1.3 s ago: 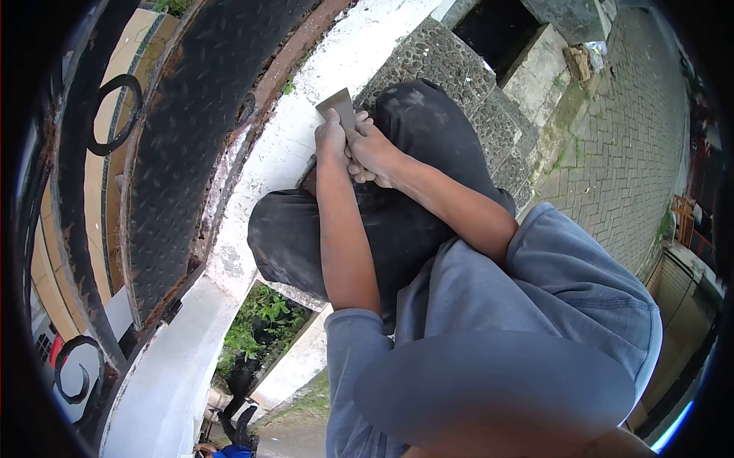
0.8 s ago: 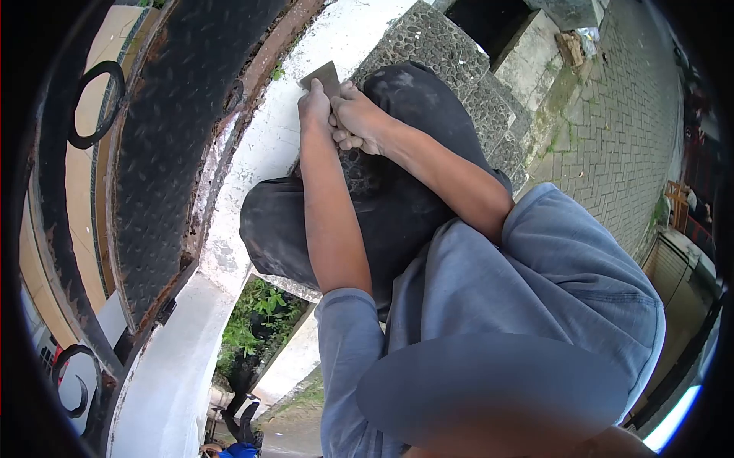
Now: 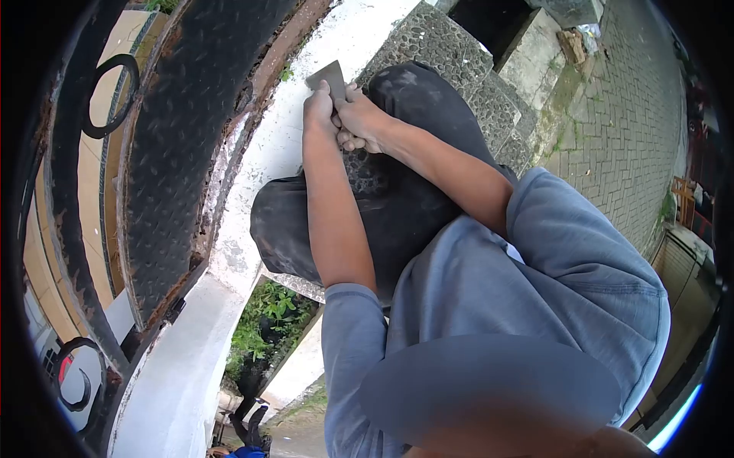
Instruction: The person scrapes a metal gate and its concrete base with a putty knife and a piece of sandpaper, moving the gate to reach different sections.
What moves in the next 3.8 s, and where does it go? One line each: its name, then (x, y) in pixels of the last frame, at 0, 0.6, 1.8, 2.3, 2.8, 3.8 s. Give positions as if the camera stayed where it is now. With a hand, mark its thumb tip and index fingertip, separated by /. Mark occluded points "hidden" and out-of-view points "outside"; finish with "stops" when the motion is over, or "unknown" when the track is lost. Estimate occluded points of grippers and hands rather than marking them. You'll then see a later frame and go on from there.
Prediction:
metal putty knife: (335, 93) (331, 94) (321, 82) (334, 98) (336, 101) (342, 100)
left hand: (330, 90)/(356, 99) (332, 93)/(351, 109) (319, 79)/(340, 97) (320, 86)/(341, 90) (328, 88)/(349, 93) (326, 87)/(340, 100)
right hand: (343, 108)/(335, 116) (337, 106)/(333, 112) (330, 97)/(325, 105) (339, 132)/(338, 125) (344, 116)/(337, 108) (349, 114)/(357, 111)

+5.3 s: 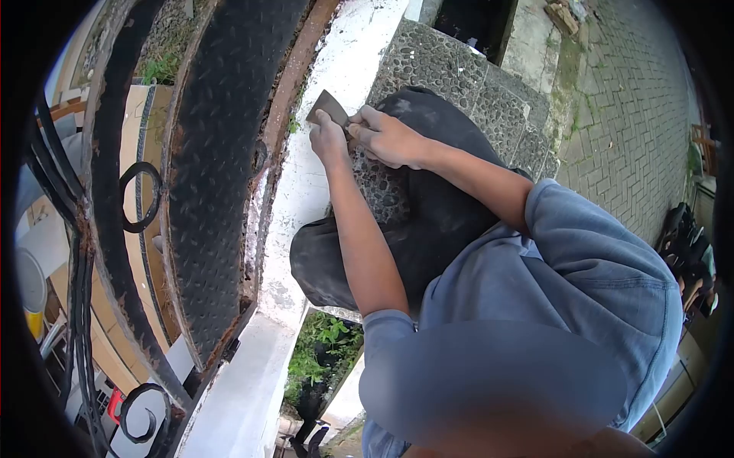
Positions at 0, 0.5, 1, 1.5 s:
metal putty knife: (339, 120) (328, 109) (309, 100) (318, 100)
left hand: (320, 113)/(338, 122) (278, 187)/(260, 182) (283, 201)/(248, 198) (283, 203)/(250, 193)
right hand: (357, 131)/(360, 130) (366, 117)/(335, 111) (339, 118)/(312, 109) (334, 125)/(314, 104)

